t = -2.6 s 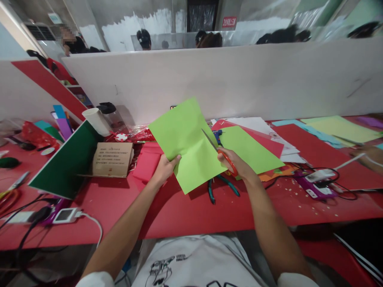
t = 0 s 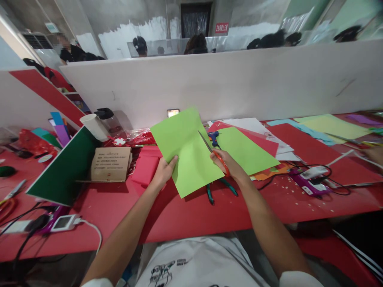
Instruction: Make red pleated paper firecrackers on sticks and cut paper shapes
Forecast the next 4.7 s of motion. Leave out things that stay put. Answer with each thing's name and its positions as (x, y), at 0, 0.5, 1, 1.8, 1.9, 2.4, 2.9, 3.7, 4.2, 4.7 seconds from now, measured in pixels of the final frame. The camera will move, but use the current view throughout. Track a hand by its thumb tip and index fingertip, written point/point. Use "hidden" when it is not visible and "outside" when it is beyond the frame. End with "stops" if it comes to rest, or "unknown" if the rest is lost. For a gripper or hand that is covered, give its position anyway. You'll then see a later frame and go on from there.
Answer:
lime green paper sheet: (187, 151) (189, 154) (188, 154) (189, 155) (189, 155) (190, 156) (191, 157) (192, 159) (191, 156) (184, 162)
left hand: (179, 155)/(180, 150) (180, 157)/(182, 152) (181, 157)/(182, 151) (182, 159)/(183, 153) (182, 158)/(183, 154) (183, 160)/(184, 155) (184, 161)/(186, 156) (186, 162)/(187, 158) (185, 162)/(184, 154) (173, 152)/(172, 149)
right hand: (207, 154)/(216, 160) (210, 153)/(215, 160) (208, 153)/(215, 160) (208, 153)/(216, 160) (208, 153)/(216, 160) (209, 153)/(215, 161) (211, 153)/(215, 160) (210, 152)/(213, 160) (209, 151)/(214, 158) (204, 158)/(207, 161)

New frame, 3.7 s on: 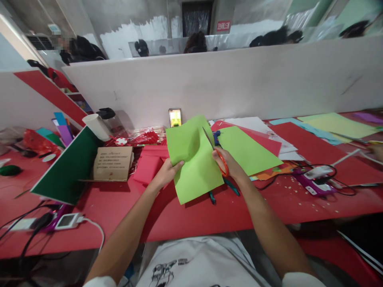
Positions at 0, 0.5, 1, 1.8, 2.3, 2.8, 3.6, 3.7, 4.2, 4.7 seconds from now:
lime green paper sheet: (193, 159) (192, 155) (185, 161) (181, 156) (185, 155) (187, 162) (185, 162) (186, 164) (185, 161) (182, 161)
left hand: (187, 161)/(188, 157) (187, 161)/(185, 153) (174, 151)/(173, 148) (166, 148)/(157, 136) (173, 152)/(172, 149) stops
right hand: (211, 151)/(215, 159) (210, 150)/(216, 158) (205, 157)/(209, 161) (205, 156)/(208, 161) stops

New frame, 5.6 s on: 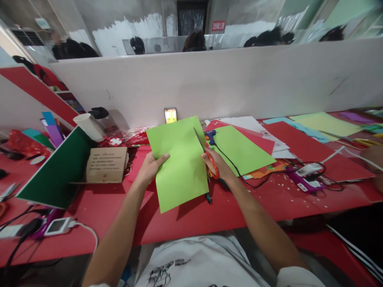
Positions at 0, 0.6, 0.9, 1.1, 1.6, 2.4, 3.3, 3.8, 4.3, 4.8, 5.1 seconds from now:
lime green paper sheet: (178, 163) (179, 162) (180, 162) (179, 162) (180, 163) (181, 162) (183, 162) (184, 162) (185, 162) stops
left hand: (173, 155)/(170, 153) (172, 154)/(171, 151) (173, 154)/(171, 151) (173, 154)/(172, 151) (174, 155)/(173, 152) (175, 156)/(173, 153) (176, 157)/(175, 154) (176, 158)/(175, 155) (176, 158)/(176, 155) (177, 160)/(177, 158) (178, 161)/(177, 159)

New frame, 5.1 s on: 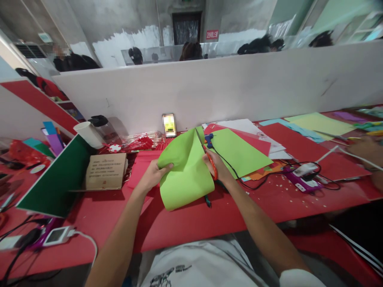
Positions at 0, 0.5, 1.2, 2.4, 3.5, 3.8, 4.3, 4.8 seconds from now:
lime green paper sheet: (186, 168) (186, 169) (187, 171) (185, 172) (120, 138) (103, 160) (111, 164) (111, 164)
scissors with red and yellow handles: (207, 155) (208, 155) (208, 154) (208, 155) (193, 164) (184, 178) (179, 184) (180, 185)
red folded paper model: (138, 171) (138, 171) (138, 171) (138, 171) (138, 171) (138, 171) (145, 174) (146, 171)
left hand: (176, 165)/(176, 164) (177, 166)/(176, 165) (178, 168)/(178, 167) (177, 170)/(177, 165) (126, 156)/(113, 148) (127, 152)/(121, 150) (157, 165)/(154, 155) (151, 162)/(149, 153)
right hand: (199, 154)/(206, 161) (200, 154)/(205, 161) (203, 153)/(207, 160) (202, 153)/(202, 159) (190, 171)/(188, 164) (186, 182)/(183, 175) (180, 190)/(179, 177) (188, 193)/(182, 188)

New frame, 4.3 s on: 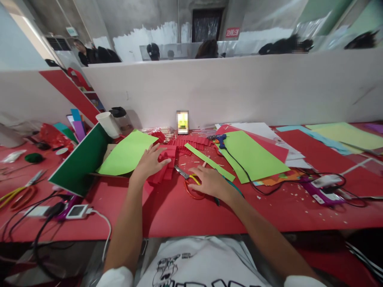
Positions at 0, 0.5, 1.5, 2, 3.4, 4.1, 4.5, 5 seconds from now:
red folded paper model: (161, 165) (162, 162) (161, 167) (162, 155) (169, 165) stops
left hand: (169, 159)/(166, 149) (164, 155)/(162, 147) (171, 162)/(164, 153) (156, 155)/(151, 152) (172, 157)/(170, 143) (168, 156)/(169, 146) (166, 149)/(168, 148) (166, 149)/(168, 148)
right hand: (190, 185)/(189, 172) (197, 189)/(192, 184) (172, 164)/(167, 157) (178, 150)/(175, 146) (184, 163)/(180, 161) (185, 161)/(181, 158) (196, 160)/(187, 156) (196, 162)/(187, 161)

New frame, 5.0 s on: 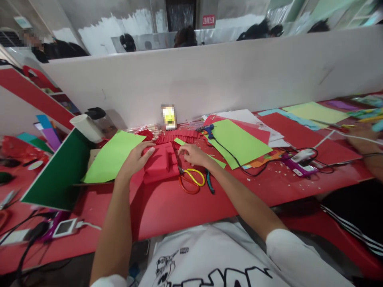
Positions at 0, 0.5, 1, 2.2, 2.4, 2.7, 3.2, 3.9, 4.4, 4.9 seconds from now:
blue hot glue gun: (208, 130) (208, 131) (205, 130) (204, 121) (204, 122) (205, 118) (196, 124) stops
left hand: (155, 148)/(156, 146) (151, 145)/(155, 143) (152, 148)/(157, 145) (153, 146)/(158, 143) (162, 137)/(167, 135) (173, 131)/(176, 130) (169, 139)/(171, 138) (171, 145)/(171, 143) (170, 148)/(172, 142) (172, 144)/(175, 138)
right hand: (187, 156)/(178, 157) (204, 145)/(208, 132) (205, 134)/(207, 126) (204, 128)/(205, 121) (204, 127)/(205, 121) (207, 124)/(207, 116) (198, 130)/(198, 123) (196, 131)/(197, 124) (198, 136)/(196, 129) (197, 133)/(197, 127)

